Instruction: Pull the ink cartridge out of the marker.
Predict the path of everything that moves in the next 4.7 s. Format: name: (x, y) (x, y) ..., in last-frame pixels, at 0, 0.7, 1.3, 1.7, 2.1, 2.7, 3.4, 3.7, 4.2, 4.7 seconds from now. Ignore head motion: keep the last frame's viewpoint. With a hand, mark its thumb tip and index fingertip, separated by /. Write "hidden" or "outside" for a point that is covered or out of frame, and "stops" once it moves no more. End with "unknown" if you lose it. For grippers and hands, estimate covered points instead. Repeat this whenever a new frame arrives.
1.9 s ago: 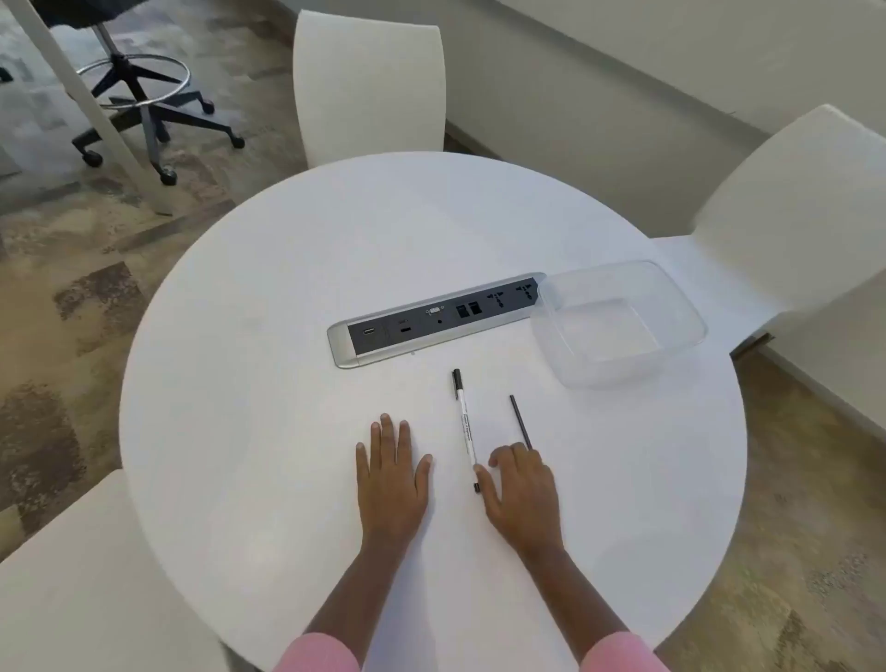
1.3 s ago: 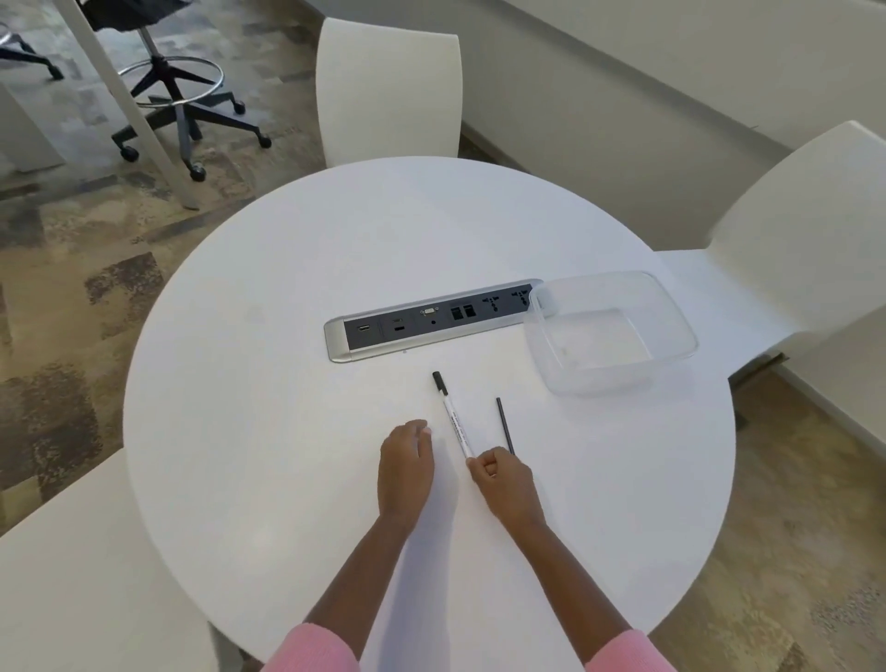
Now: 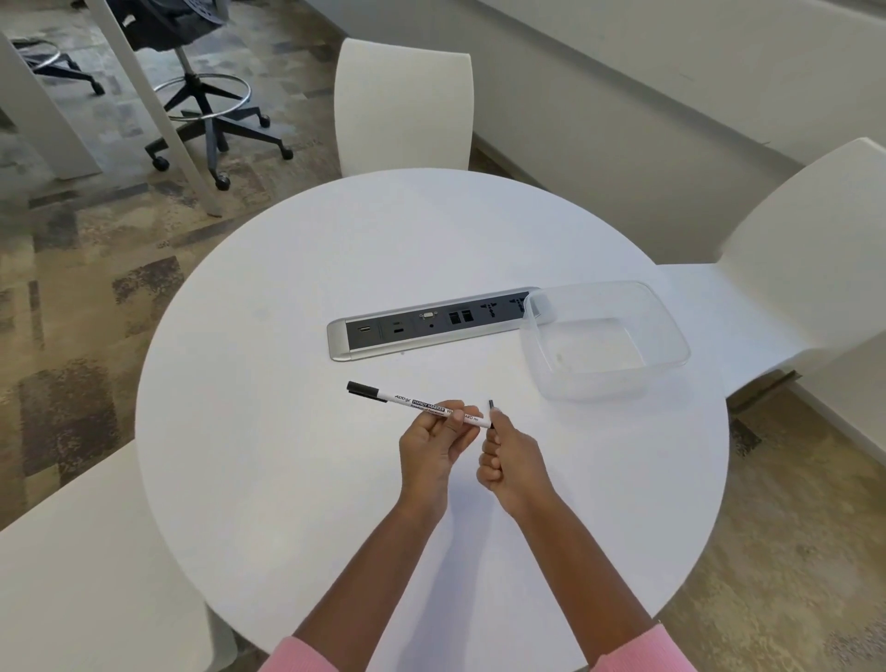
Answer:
white marker with black cap: (419, 405) (417, 403) (414, 400) (404, 390) (398, 384) (409, 352) (397, 355) (401, 354) (406, 369) (422, 362)
short black marker end plug: (491, 424) (490, 415) (493, 409) (486, 400) hidden hidden hidden hidden hidden (503, 400)
left hand: (461, 410)/(466, 405) (459, 403)/(463, 400) (459, 398)/(468, 393) (451, 389)/(457, 386) (444, 378)/(448, 376) (456, 359)/(462, 363) (447, 355)/(451, 352) (449, 352)/(454, 349) (457, 366)/(461, 362) (444, 363)/(455, 350)
right hand: (490, 410)/(494, 439) (502, 393)/(497, 442) (487, 394)/(500, 422) (481, 385)/(500, 418) (477, 371)/(471, 397) (476, 387)/(470, 409) (483, 370)/(493, 377) (472, 368)/(473, 394) (486, 360)/(476, 399) (496, 371)/(499, 416)

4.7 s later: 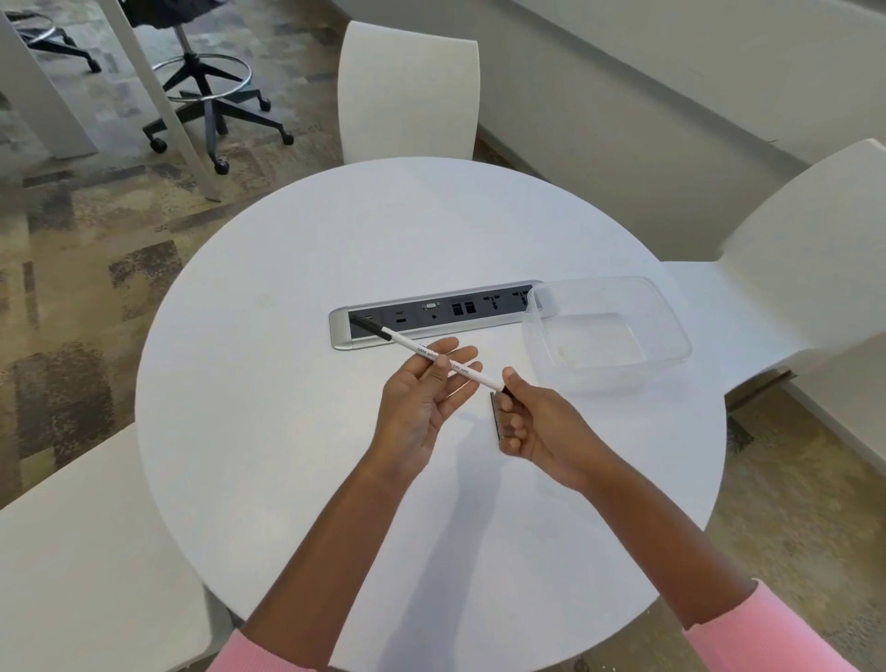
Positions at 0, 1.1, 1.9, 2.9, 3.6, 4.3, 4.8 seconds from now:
white marker with black cap: (426, 352) (420, 342) (408, 346) (414, 345) (435, 341) (407, 347) (417, 347)
short black marker end plug: (508, 392) (501, 373) (493, 363) hidden hidden (490, 358) (491, 362)
left hand: (450, 354)/(461, 341) (445, 340)/(451, 336) (428, 339)/(432, 334) (433, 341)/(439, 340) (448, 344)/(458, 333) (425, 336)/(429, 334) (434, 341)/(438, 340)
right hand: (501, 363)/(503, 407) (509, 375)/(496, 384) (503, 364)/(499, 373) (486, 366)/(492, 403) (482, 411)/(486, 432) (501, 369)/(508, 373) (494, 382)/(483, 397)

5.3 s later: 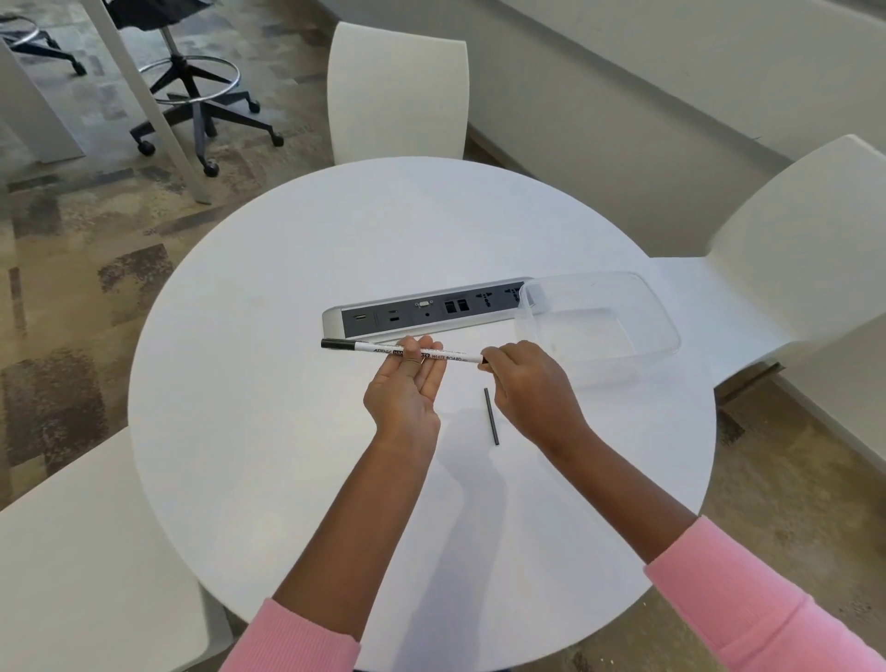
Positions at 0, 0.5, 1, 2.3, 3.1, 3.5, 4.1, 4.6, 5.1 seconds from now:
white marker with black cap: (403, 351) (396, 352) (397, 358) (400, 358) (386, 360) (387, 360) (393, 352) stops
short black marker end plug: (485, 360) (479, 366) hidden (479, 375) (472, 379) (469, 381) (469, 390) hidden hidden
left hand: (420, 339)/(424, 338) (414, 344)/(418, 342) (417, 349)/(418, 347) (418, 349)/(419, 349) (440, 366)/(452, 355) (445, 364)/(451, 362) (453, 365)/(462, 368) (448, 363)/(454, 365) (453, 363)/(455, 370)
right hand: (498, 364)/(496, 371) (486, 341)/(475, 386) (476, 351)/(486, 384) (479, 363)/(470, 382) (457, 376)/(448, 395) (468, 385)/(453, 375) (464, 374)/(455, 393) (457, 388)/(460, 395) (467, 393)/(470, 393)

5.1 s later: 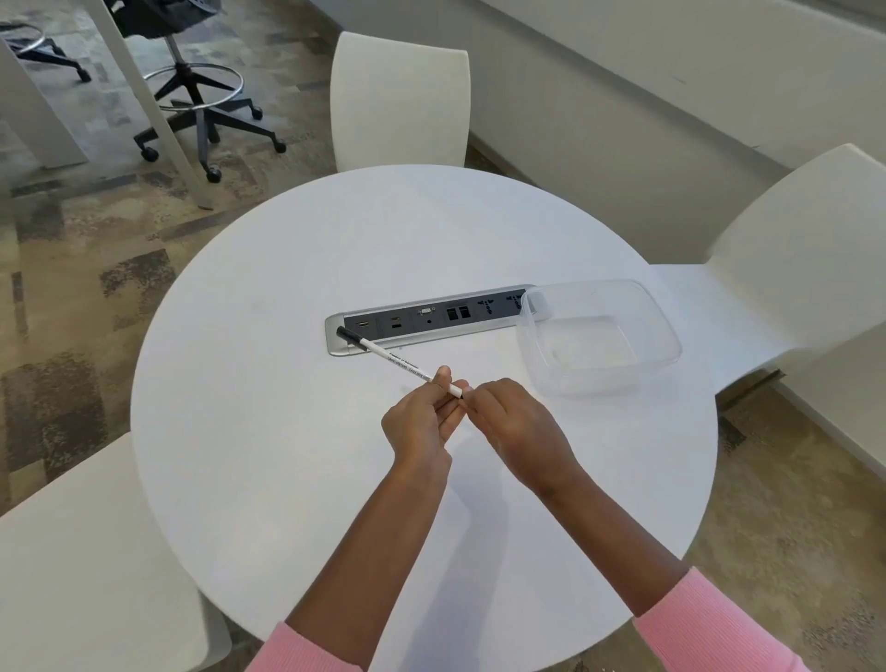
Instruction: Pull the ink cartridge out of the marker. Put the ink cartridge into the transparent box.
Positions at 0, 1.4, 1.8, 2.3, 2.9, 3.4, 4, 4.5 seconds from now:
white marker with black cap: (399, 362) (414, 373) (407, 376) (401, 377) (410, 381) (404, 378) (362, 369) (378, 384)
left hand: (456, 372)/(458, 378) (458, 388)/(462, 388) (453, 390)/(458, 393) (449, 392)/(453, 395) (457, 392)/(459, 396) (449, 397)/(451, 396) (406, 370)/(407, 376) (415, 386)/(419, 392)
right hand: (470, 402)/(473, 402) (477, 413)/(488, 422) (465, 405)/(473, 419) (464, 407)/(463, 439) (476, 416)/(475, 413) (460, 406)/(465, 441) (499, 420)/(510, 440) (499, 434)/(498, 437)

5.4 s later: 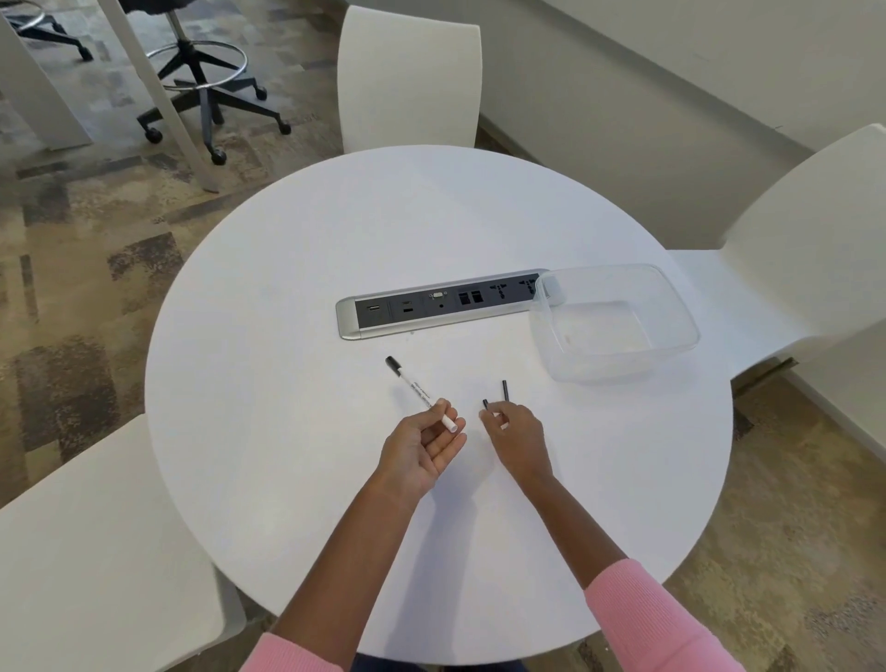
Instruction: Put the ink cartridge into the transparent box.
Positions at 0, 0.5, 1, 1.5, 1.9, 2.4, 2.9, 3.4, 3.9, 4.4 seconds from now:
white marker with black cap: (421, 394) (490, 390) (494, 408) (528, 414) (501, 400) (502, 398) (483, 404) (502, 366) (492, 335) (473, 403)
blue ink cartridge: hidden hidden hidden hidden hidden hidden (459, 435) (444, 428) stops
left hand: (452, 407)/(455, 410) (442, 409)/(475, 426) (414, 409)/(466, 419) (413, 403)/(434, 408) (418, 432)/(409, 428) (415, 432)/(403, 420) (417, 446)/(404, 419) (416, 446)/(403, 418) (407, 445)/(403, 418) (408, 446)/(403, 419)
right hand: (487, 410)/(485, 416) (460, 397)/(459, 408) (461, 409)/(457, 407) (495, 418)/(498, 413) (486, 406)/(478, 401) (480, 402)/(473, 405) (469, 413)/(463, 417) (477, 378)/(471, 387) (471, 351)/(464, 357) (476, 422)/(481, 418)

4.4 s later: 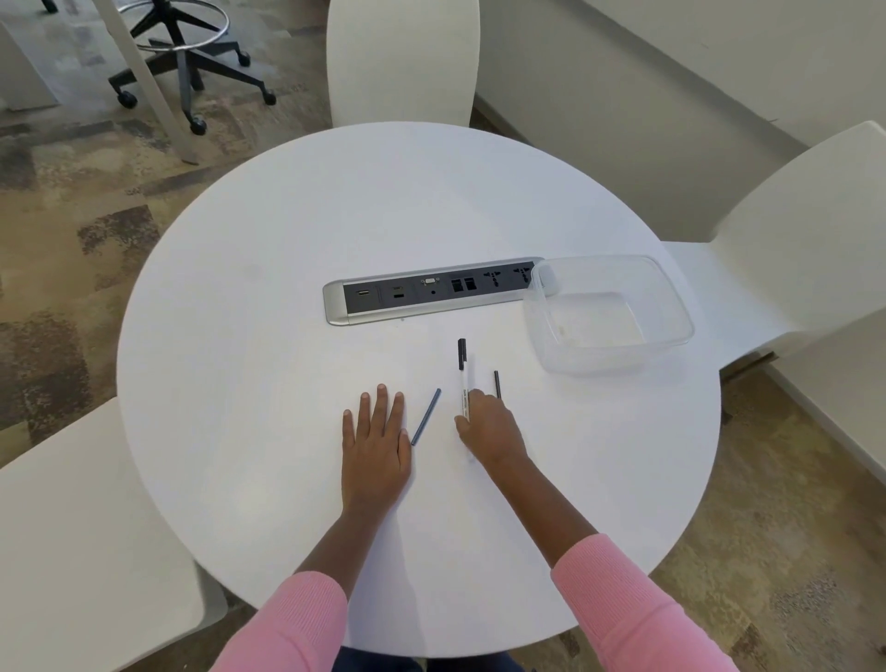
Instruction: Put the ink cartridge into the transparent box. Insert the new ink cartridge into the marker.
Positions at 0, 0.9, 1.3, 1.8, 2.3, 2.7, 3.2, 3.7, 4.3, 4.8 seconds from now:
blue ink cartridge: (426, 417) (426, 417) (448, 399) (477, 374) (597, 323) (588, 322) (578, 319) stops
left hand: (396, 437)/(392, 408) (397, 438)/(392, 409) (397, 438)/(393, 411) (397, 437)/(393, 408) (397, 436)/(393, 408) (395, 436)/(389, 407) (395, 435)/(388, 409) (395, 436)/(390, 410) (396, 438)/(392, 412) (430, 414)/(425, 425)
right hand: (467, 414)/(472, 409) (450, 410)/(443, 384) unknown

